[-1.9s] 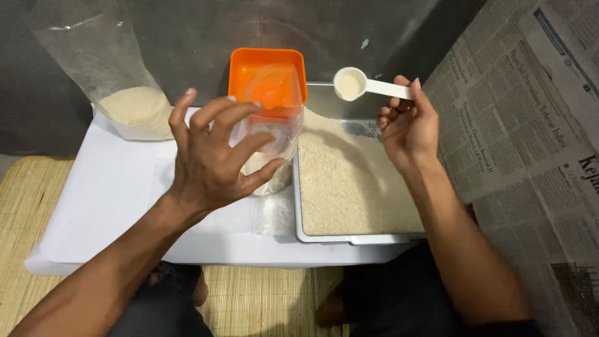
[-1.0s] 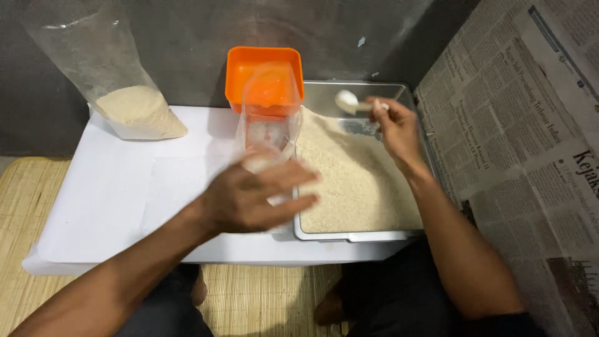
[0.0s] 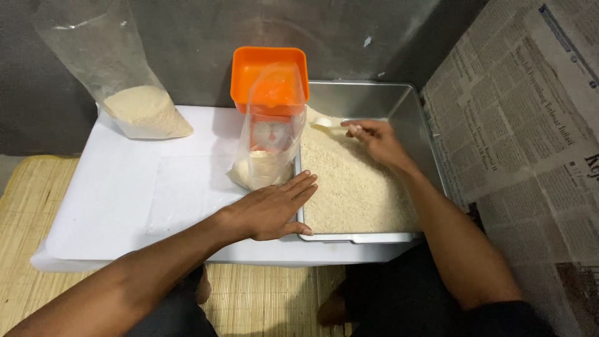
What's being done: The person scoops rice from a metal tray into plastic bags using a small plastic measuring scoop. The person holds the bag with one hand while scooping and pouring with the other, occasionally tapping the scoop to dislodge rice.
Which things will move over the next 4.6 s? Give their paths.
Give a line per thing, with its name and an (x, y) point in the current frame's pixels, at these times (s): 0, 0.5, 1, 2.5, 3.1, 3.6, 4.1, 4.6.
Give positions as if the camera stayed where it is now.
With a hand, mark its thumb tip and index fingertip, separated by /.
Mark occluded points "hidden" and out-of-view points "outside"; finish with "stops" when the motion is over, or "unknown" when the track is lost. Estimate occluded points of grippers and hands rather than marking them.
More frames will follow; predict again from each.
white plastic measuring scoop: (332, 126) (368, 132) (368, 123) (355, 123) (360, 125) (360, 120) (326, 132) (345, 125)
left hand: (309, 232)/(313, 188) (308, 232)/(311, 186) (317, 237)/(332, 219) unknown
right hand: (351, 128)/(344, 123) (394, 110)/(382, 118) (401, 99)/(387, 109) (364, 130)/(359, 126) (367, 132)/(364, 130) (382, 108)/(373, 112) (346, 136)/(335, 130) (355, 132)/(347, 127)

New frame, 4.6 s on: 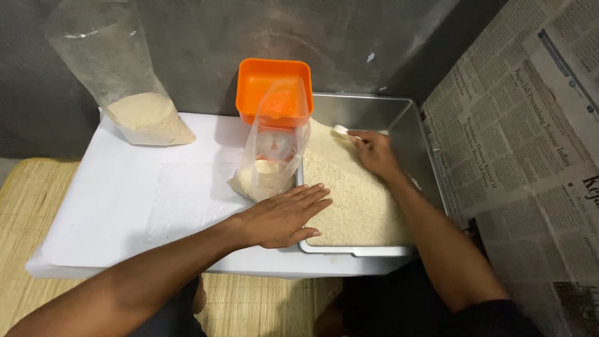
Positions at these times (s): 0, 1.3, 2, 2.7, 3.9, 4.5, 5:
white plastic measuring scoop: (347, 133) (345, 134) (370, 113) (340, 89) (346, 139) (371, 146) (367, 137)
left hand: (316, 234)/(328, 202) (317, 235)/(342, 209) (292, 166)/(273, 113) (298, 165)/(257, 93) (313, 232)/(313, 198) (312, 233)/(313, 201) (311, 241)/(326, 210)
right hand: (357, 140)/(349, 135) (376, 117)/(364, 121) (409, 101)/(391, 103) (384, 120)/(371, 105) (359, 147)/(351, 139) (399, 123)/(387, 131) (398, 120)/(386, 125)

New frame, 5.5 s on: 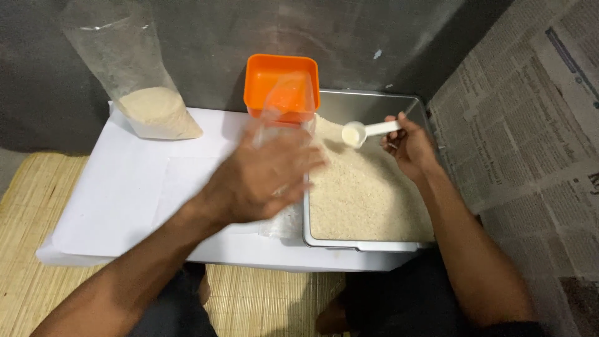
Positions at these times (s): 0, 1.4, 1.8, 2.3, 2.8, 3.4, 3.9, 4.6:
white plastic measuring scoop: (366, 131) (347, 138) (373, 141) (355, 139) (374, 136) (372, 134) (376, 88) (380, 100)
left hand: (311, 181)/(322, 164) (333, 237)/(346, 210) (324, 231)/(332, 196) (317, 231)/(321, 191) (317, 231)/(322, 193) (324, 242)/(341, 211) (289, 153)/(282, 134) (311, 216)/(322, 171)
right hand: (404, 114)/(388, 119) (375, 143)/(372, 145) (368, 150)/(364, 147) (382, 121)/(372, 124) (408, 117)/(396, 124) (408, 122)/(396, 125) (433, 99)/(406, 85) (409, 110)/(398, 103)

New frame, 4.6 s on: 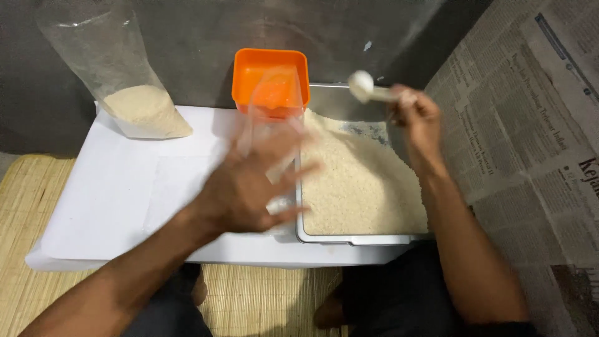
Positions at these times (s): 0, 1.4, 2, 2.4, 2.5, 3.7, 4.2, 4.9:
white plastic measuring scoop: (373, 91) (378, 127) (378, 136) (356, 90) (323, 99) (316, 97) (314, 88) (312, 84)
clear plastic bag partly filled with rice: (273, 124) (273, 124) (273, 124) (279, 142) (277, 144) (268, 139) (263, 120) (266, 123)
left hand: (305, 210)/(314, 165) (313, 227)/(319, 190) (318, 186)/(332, 174) (280, 140)/(276, 113) (276, 137)/(270, 106) (243, 104)/(261, 108) (216, 80)/(242, 72) (208, 83)/(237, 80)
right hand: (403, 100)/(392, 94) (411, 107)/(397, 115) (406, 110)/(392, 121) (397, 99)/(380, 96) (379, 113)/(367, 104) (303, 109)/(319, 117) (315, 105)/(316, 92) (310, 100)/(322, 96)

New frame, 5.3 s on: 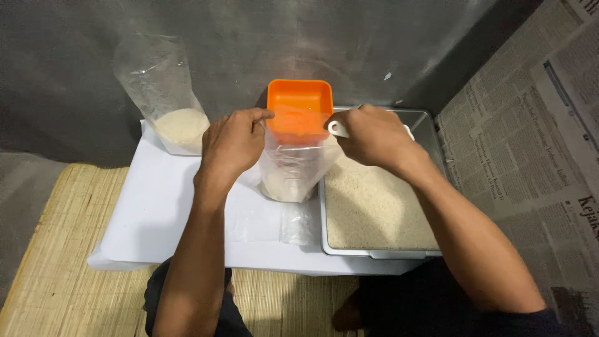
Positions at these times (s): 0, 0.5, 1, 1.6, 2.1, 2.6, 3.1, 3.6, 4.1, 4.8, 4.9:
white plastic measuring scoop: (341, 129) (411, 145) (401, 157) (411, 154) (411, 152) (381, 154) (395, 155) (384, 123) (400, 107) (381, 155) (390, 152)
clear plastic bag partly filled with rice: (295, 160) (299, 160) (299, 160) (299, 160) (299, 160) (299, 160) (299, 160) (309, 162) (309, 171) stops
left hand: (254, 127)/(270, 120) (273, 130)/(281, 116) (363, 199)/(356, 194) (339, 239)/(347, 212) (341, 238)/(351, 206) (341, 243)/(352, 210) (351, 228)/(362, 214) (323, 173)/(308, 171) (333, 194)/(334, 183) (339, 231)/(346, 213) (337, 229)/(347, 210)
right hand: (343, 140)/(338, 128) (409, 125)/(400, 132) (402, 152)/(405, 153) (420, 146)/(414, 156) (425, 139)/(417, 152) (407, 138)/(395, 145) (424, 138)/(412, 145) (441, 132)/(415, 121) (428, 135)/(416, 120) (402, 143)/(392, 146) (406, 144)/(397, 148)

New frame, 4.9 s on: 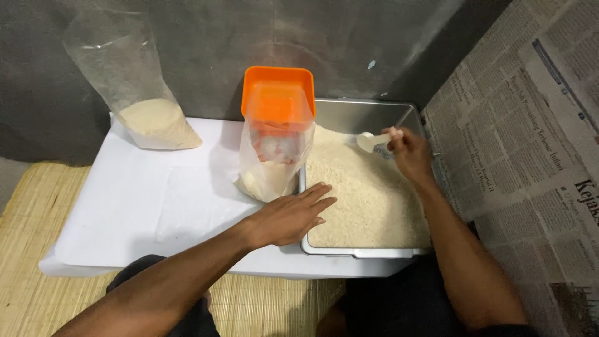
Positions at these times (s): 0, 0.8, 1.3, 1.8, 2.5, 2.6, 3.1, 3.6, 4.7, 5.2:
white plastic measuring scoop: (375, 140) (370, 145) (369, 151) (370, 141) (318, 123) (332, 112) (362, 141) (367, 142) (366, 136) (363, 146)
left hand: (320, 219)/(332, 201) (317, 219)/(330, 200) (320, 222)/(339, 202) (322, 216)/(335, 213) (290, 159)/(282, 157) (292, 161)/(285, 158) (328, 247)/(337, 220) (321, 224)/(327, 192) stops
right hand: (392, 132)/(383, 136) (402, 124)/(389, 132) (399, 126)/(386, 135) (404, 122)/(389, 131) (362, 146)/(352, 130) (373, 142)/(365, 125) (369, 148)/(364, 144) (376, 145)/(369, 144) (388, 127)/(381, 133) (383, 130)/(376, 133)

